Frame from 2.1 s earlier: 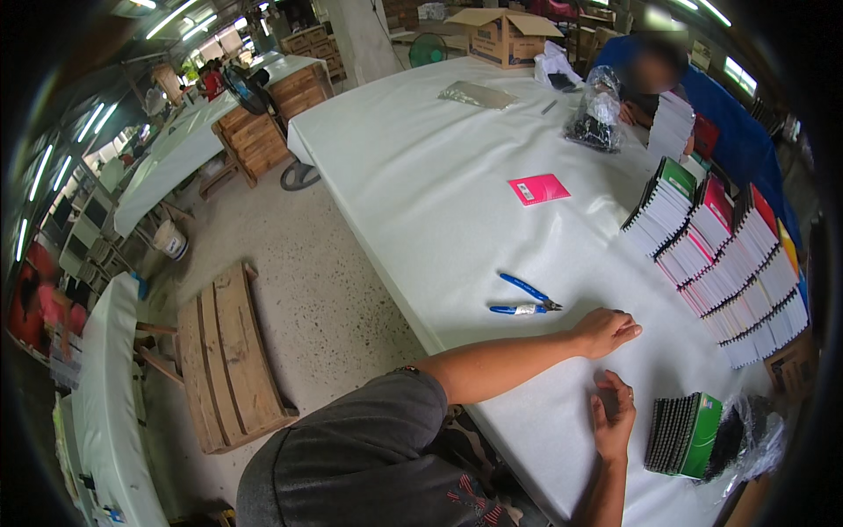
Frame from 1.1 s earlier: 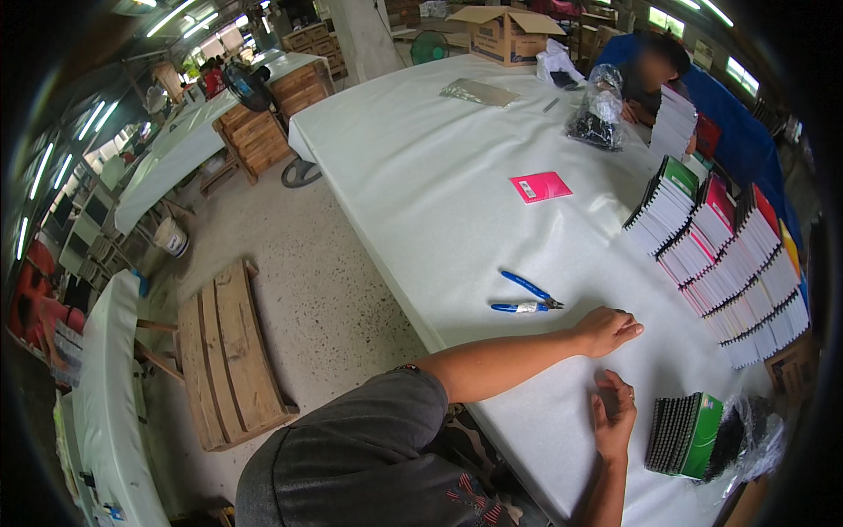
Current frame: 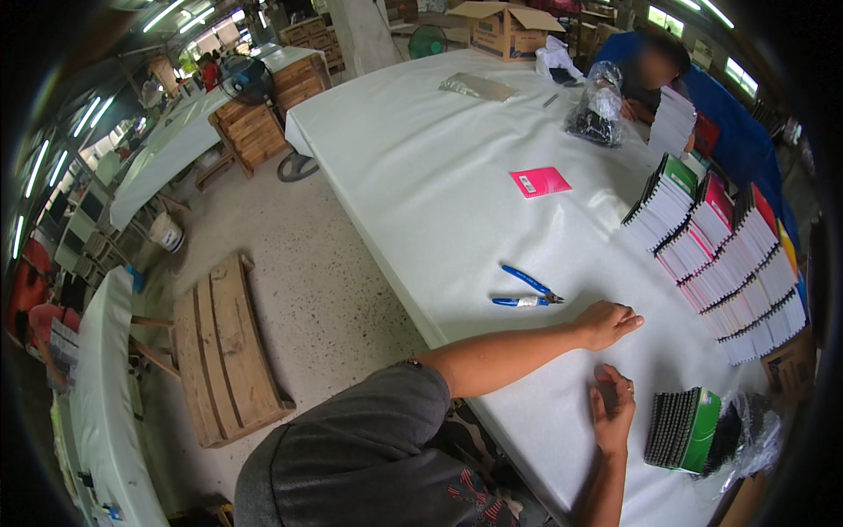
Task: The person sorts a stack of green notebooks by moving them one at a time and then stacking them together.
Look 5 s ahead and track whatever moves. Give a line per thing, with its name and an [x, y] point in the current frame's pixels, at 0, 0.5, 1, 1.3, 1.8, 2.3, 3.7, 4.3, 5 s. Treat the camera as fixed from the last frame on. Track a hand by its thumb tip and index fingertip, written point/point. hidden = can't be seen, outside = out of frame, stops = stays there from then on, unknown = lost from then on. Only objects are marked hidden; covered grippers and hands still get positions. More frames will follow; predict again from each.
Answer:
left hand: [642, 321]/[622, 330] [643, 321]/[623, 329] [640, 313]/[627, 323] [598, 327]/[594, 342] [582, 297]/[592, 299] [661, 166]/[640, 160] [726, 211]/[723, 207] [664, 376]/[664, 364] [649, 360]/[651, 354]
right hand: [598, 396]/[608, 370] [598, 396]/[607, 371] [608, 386]/[616, 365] [593, 384]/[602, 364] [644, 365]/[668, 345] [747, 275]/[724, 278] [731, 265]/[750, 248] [745, 266]/[756, 266] [675, 315]/[691, 315]

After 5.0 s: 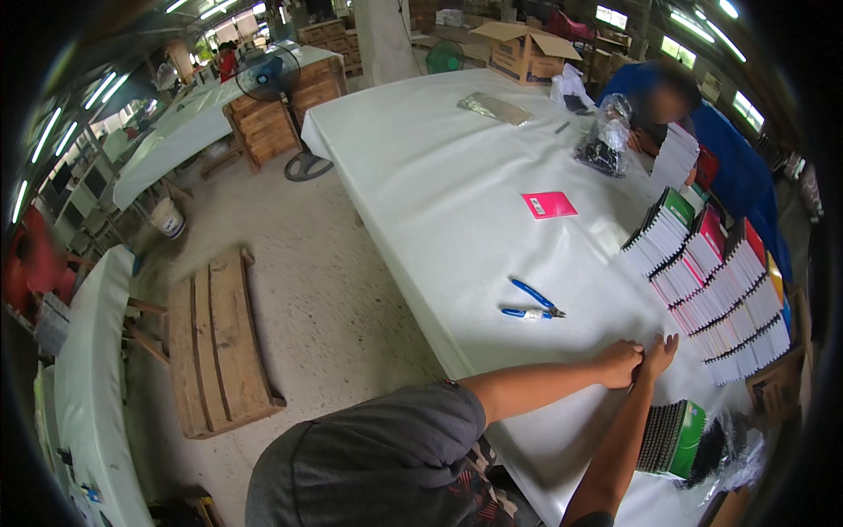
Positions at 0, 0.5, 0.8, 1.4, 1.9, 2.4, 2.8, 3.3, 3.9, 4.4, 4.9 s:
thick stack of green spiral notebooks: [674, 434] [674, 434] [674, 434] [674, 434] [674, 434] [669, 433] [660, 393] [653, 393] [643, 397] [633, 387] [642, 405]
thin stack of green spiral notebooks: [645, 433] [645, 433] [645, 433] [645, 433] [645, 433] [646, 444] [639, 407] [659, 360] stops
left hand: [635, 374]/[636, 369] [631, 366]/[633, 360] [630, 365]/[634, 360] [636, 359]/[636, 356] [677, 365]/[672, 370] [653, 399]/[637, 382] [673, 382]/[661, 390] [647, 407]/[654, 361] [638, 412]/[660, 331] [604, 423]/[635, 345] [622, 401]/[650, 367]
right hand: [660, 335]/[675, 336] [650, 339]/[657, 327] [648, 338]/[654, 327] [617, 399]/[627, 387] [663, 493]/[657, 489] [697, 452]/[674, 441] [687, 423]/[650, 419] [673, 399]/[659, 380] [653, 409]/[645, 391] [613, 420]/[622, 391] [653, 409]/[654, 391]

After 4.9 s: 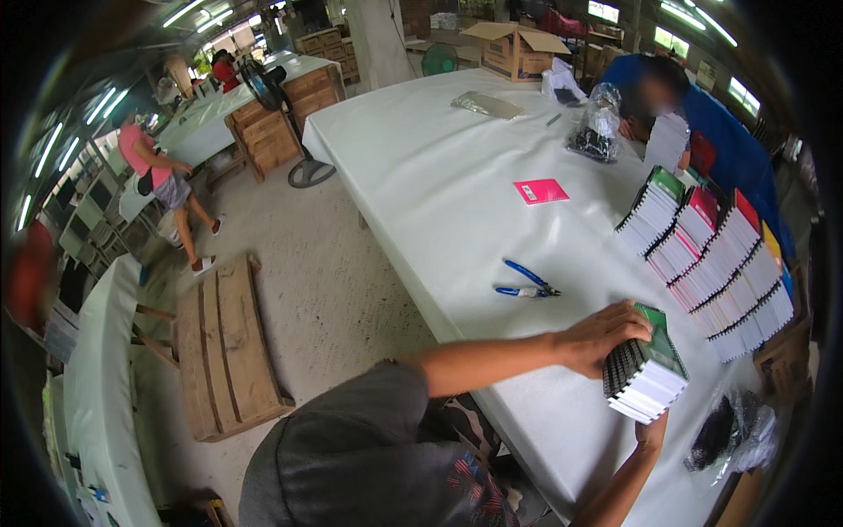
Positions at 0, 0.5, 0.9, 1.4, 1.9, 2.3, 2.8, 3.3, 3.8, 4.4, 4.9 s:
thick stack of green spiral notebooks: [644, 378] [613, 373] [602, 371] [629, 365] [615, 388] [637, 374] [616, 378] [632, 363] [635, 364] [664, 368] [639, 379]
green spiral notebook: hidden [614, 370] [598, 332] [593, 291] [559, 365] hidden hidden hidden hidden hidden hidden
green spiral notebook: hidden hidden hidden [648, 369] [626, 337] [570, 371] [570, 371] hidden hidden hidden hidden
green spiral notebook: hidden hidden hidden hidden [617, 387] [640, 374] [619, 333] [574, 357] hidden hidden hidden
green spiral notebook: hidden hidden hidden hidden hidden hidden [615, 381] [632, 360] [567, 340] [554, 354] hidden
green spiral notebook: hidden hidden hidden hidden hidden hidden hidden hidden [633, 364] [583, 312] [563, 367]
green spiral notebook: hidden hidden hidden hidden hidden hidden hidden hidden hidden [672, 355] [616, 320]
left hand: [622, 375]/[646, 335] [625, 341]/[605, 329] [604, 329]/[600, 326] [593, 282]/[585, 290] [618, 318]/[603, 312] [619, 343]/[596, 310] [618, 320]/[600, 308] [606, 331]/[585, 295] [589, 329]/[568, 286] [589, 310]/[571, 314] [620, 321]/[598, 302]
right hand: [657, 385]/[657, 367] [644, 371]/[628, 353] [624, 361]/[613, 348] [655, 368]/[638, 352] [645, 374]/[633, 358] [660, 377]/[647, 360] [633, 368]/[626, 349] [652, 368]/[652, 357] [658, 368]/[654, 361] [676, 375]/[672, 362] [657, 377]/[647, 361]

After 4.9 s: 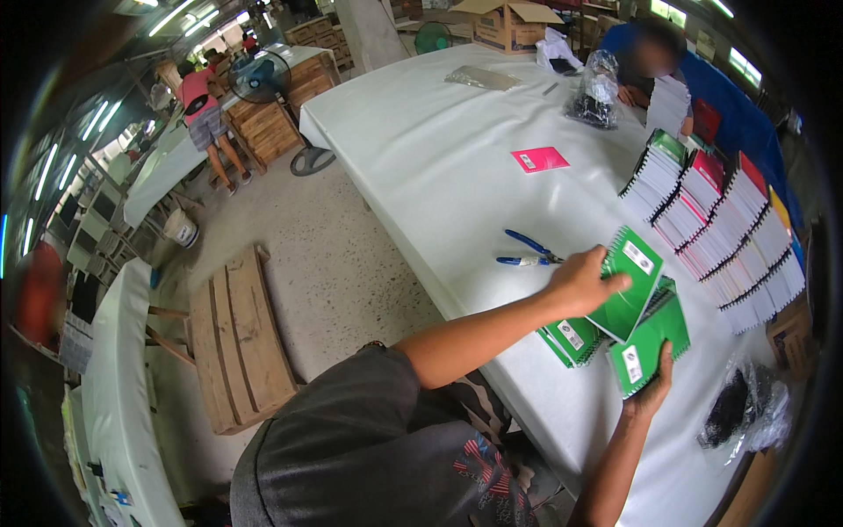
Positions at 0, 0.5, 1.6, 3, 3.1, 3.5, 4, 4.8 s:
thick stack of green spiral notebooks: [651, 347] [633, 343] [643, 328] [670, 338] [661, 339] [637, 339] [661, 320] [596, 317]
green spiral notebook: [623, 283] [573, 299] hidden hidden hidden hidden hidden hidden
green spiral notebook: hidden hidden hidden [672, 339] [662, 339] [631, 309] [586, 290] hidden
left hand: [627, 284]/[604, 266] [641, 338]/[618, 295] [573, 275]/[561, 235] [583, 266]/[561, 240] [589, 277]/[566, 246] [629, 312]/[614, 296] [603, 283]/[590, 234] [613, 273]/[581, 267]
right hand: [669, 344]/[658, 328] [665, 339]/[654, 320] [667, 331]/[667, 327] [689, 345]/[689, 328] [683, 345]/[680, 330] [649, 335]/[658, 314] [673, 338]/[689, 326] [610, 326]/[628, 318]

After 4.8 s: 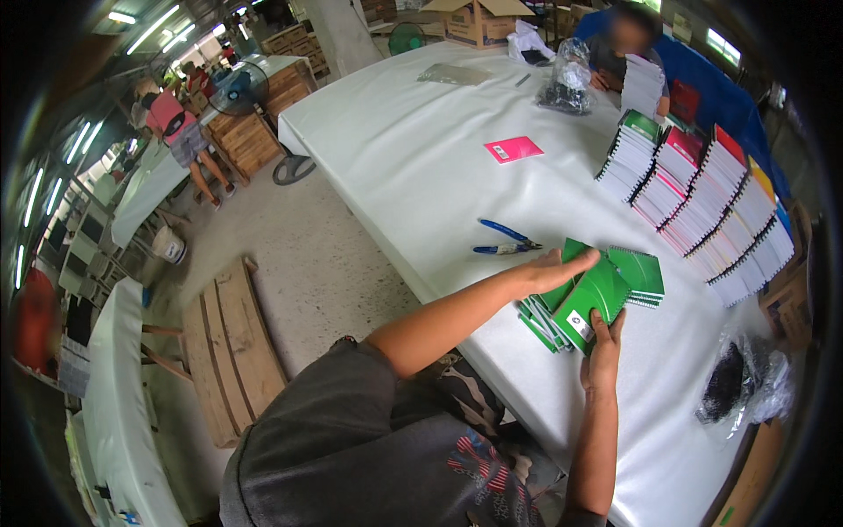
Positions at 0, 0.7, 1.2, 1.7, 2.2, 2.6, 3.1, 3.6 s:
thick stack of green spiral notebooks: [582, 303] [608, 304] [612, 306] [596, 311] [624, 319] [623, 180] [641, 104] [641, 107]
left hand: [596, 257]/[565, 255] [588, 348]/[602, 251] [594, 347]/[602, 258] [563, 349]/[588, 290] [598, 347]/[594, 301] [601, 184]/[605, 189] [649, 89]/[649, 99] [652, 110]/[631, 130]
right hand: [597, 311]/[616, 302] [598, 343]/[637, 294] [587, 340]/[634, 303] [574, 337]/[608, 302] [630, 327]/[622, 306] [639, 320]/[655, 306] [622, 320]/[652, 307] [623, 319]/[652, 305]

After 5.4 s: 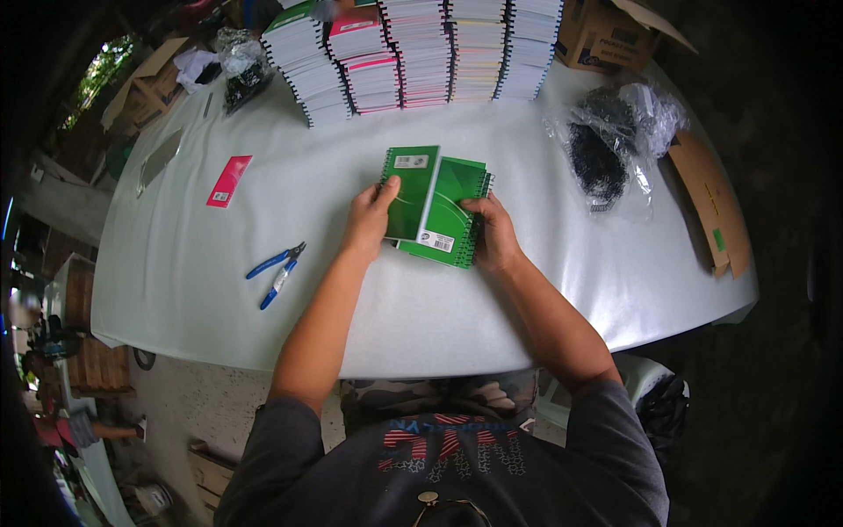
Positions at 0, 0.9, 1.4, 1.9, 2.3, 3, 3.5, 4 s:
thin stack of green spiral notebooks: [437, 208] [423, 191] [439, 209] [442, 214] [442, 203] [448, 197] [435, 166] outside
left hand: [401, 178]/[405, 191] [369, 164]/[388, 164] [404, 180]/[411, 179] [428, 227]/[409, 174] [436, 222]/[421, 186] [434, 218]/[424, 188] [415, 184]/[408, 153] outside/[268, 9]
right hand: [461, 197]/[458, 186] [470, 181]/[465, 169] [462, 186]/[461, 174] [439, 223]/[457, 179] [430, 224]/[446, 189] [437, 218]/[446, 187] [461, 195]/[461, 171] [438, 217]/[442, 187]

